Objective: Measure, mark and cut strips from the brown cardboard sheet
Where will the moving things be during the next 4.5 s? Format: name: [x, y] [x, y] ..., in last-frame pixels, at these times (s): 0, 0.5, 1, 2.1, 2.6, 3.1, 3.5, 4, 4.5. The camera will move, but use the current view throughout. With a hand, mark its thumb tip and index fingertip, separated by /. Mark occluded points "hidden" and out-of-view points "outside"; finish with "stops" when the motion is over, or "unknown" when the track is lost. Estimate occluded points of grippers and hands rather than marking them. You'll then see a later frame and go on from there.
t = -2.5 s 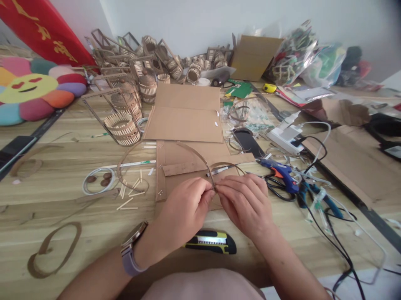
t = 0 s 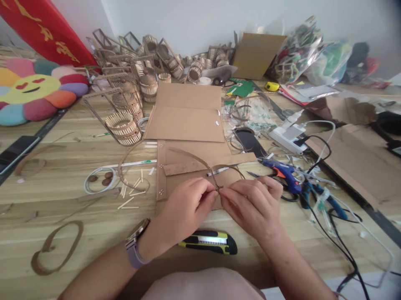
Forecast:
thin corrugated cardboard strip: [209, 168] [206, 171] [213, 169] [219, 162] [215, 163] [214, 165] [214, 163] [211, 163] [211, 165]
thin brown paper liner strip: [234, 168] [229, 172] [234, 169] [248, 171] [244, 171] [243, 171] [244, 171] [241, 171] [237, 172]

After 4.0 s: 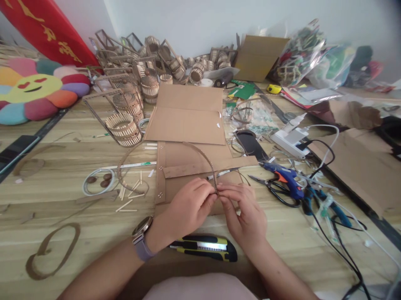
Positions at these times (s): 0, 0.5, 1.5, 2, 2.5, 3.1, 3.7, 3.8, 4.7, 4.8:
thin brown paper liner strip: [242, 176] [238, 177] [253, 189] [251, 187] [257, 192] [256, 192] [249, 200] [248, 198] [257, 194] [258, 199]
left hand: [215, 194]/[215, 204] [215, 198]/[216, 206] [212, 193]/[205, 206] [214, 196]/[209, 211] [215, 194]/[208, 209] [224, 198]/[213, 209] [218, 198]/[211, 213] [220, 197]/[210, 212] [217, 195]/[206, 208] [218, 194]/[207, 207]
right hand: [223, 195]/[219, 196] [227, 197]/[223, 199] [221, 196]/[218, 195] [227, 197]/[227, 199] [222, 196]/[219, 196] [226, 200]/[223, 199] [229, 198]/[228, 199] [233, 197]/[230, 199] [225, 198]/[226, 199] [223, 200]/[224, 199]

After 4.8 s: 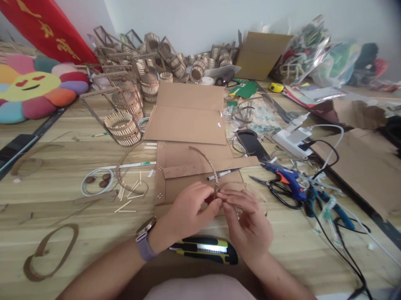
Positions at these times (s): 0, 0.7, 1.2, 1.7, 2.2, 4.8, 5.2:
thin corrugated cardboard strip: [216, 175] [214, 177] [219, 176] [215, 179] [220, 175] [106, 167] [103, 168]
thin brown paper liner strip: [260, 202] [255, 200] [263, 203] [255, 201] [257, 173] [243, 104] [239, 110]
left hand: [219, 197]/[207, 210] [219, 199]/[208, 214] [218, 195]/[209, 211] [215, 198]/[205, 212] [210, 192]/[215, 197] [113, 175]/[102, 170] [108, 176]/[103, 167]
right hand: [224, 202]/[224, 202] [231, 198]/[231, 201] [223, 201]/[221, 201] [226, 201]/[225, 202] [263, 176]/[261, 182] [244, 104]/[247, 98] [223, 158]/[219, 159]

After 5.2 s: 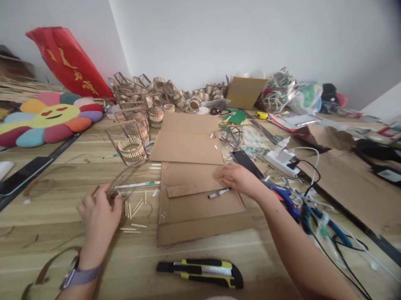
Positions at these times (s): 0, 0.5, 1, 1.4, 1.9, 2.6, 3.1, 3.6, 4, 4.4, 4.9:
wide flat cardboard strip: [204, 186] [206, 185] [208, 203] [210, 211] stops
black and clear pen: [221, 193] [222, 202] [329, 205] [217, 185] [217, 185] [217, 185] [217, 185] [217, 185] [213, 188] [253, 186] [263, 173]
black smartphone: [246, 163] [246, 163] [246, 163] [244, 161] [254, 158] [275, 155] [255, 155] [252, 158] stops
left hand: [118, 194]/[113, 186] [183, 199]/[187, 187] [174, 211]/[182, 205] [173, 218]/[182, 214] [174, 217]/[182, 213] stops
right hand: [222, 177]/[218, 178] [225, 200]/[219, 200] [280, 186]/[269, 184] [241, 174]/[241, 166] [259, 152]/[258, 155] [289, 148]/[271, 143] [265, 147]/[250, 148] [258, 146]/[256, 146] [213, 179]/[211, 181] [245, 174]/[240, 170] [260, 171]/[258, 166]

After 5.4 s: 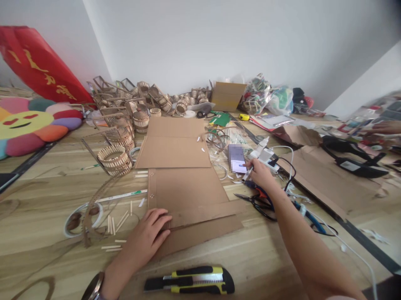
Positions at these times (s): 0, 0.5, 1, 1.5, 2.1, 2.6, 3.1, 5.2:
black and clear pen: [249, 172] [253, 168] [250, 161] [247, 155] [252, 163] [258, 163] [230, 229] [250, 228]
left hand: [166, 228]/[172, 220] [166, 228]/[172, 219] [166, 228]/[171, 220] [167, 227]/[171, 220] [167, 227]/[171, 220] [167, 227]/[172, 219] [170, 254]/[173, 229] [155, 239]/[159, 235]
right hand: [248, 169]/[246, 166] [249, 165]/[249, 162] [247, 160]/[245, 156] [239, 154]/[241, 151] [249, 161]/[247, 157] [253, 159]/[253, 156] [218, 235]/[218, 221] [232, 218]/[230, 209]

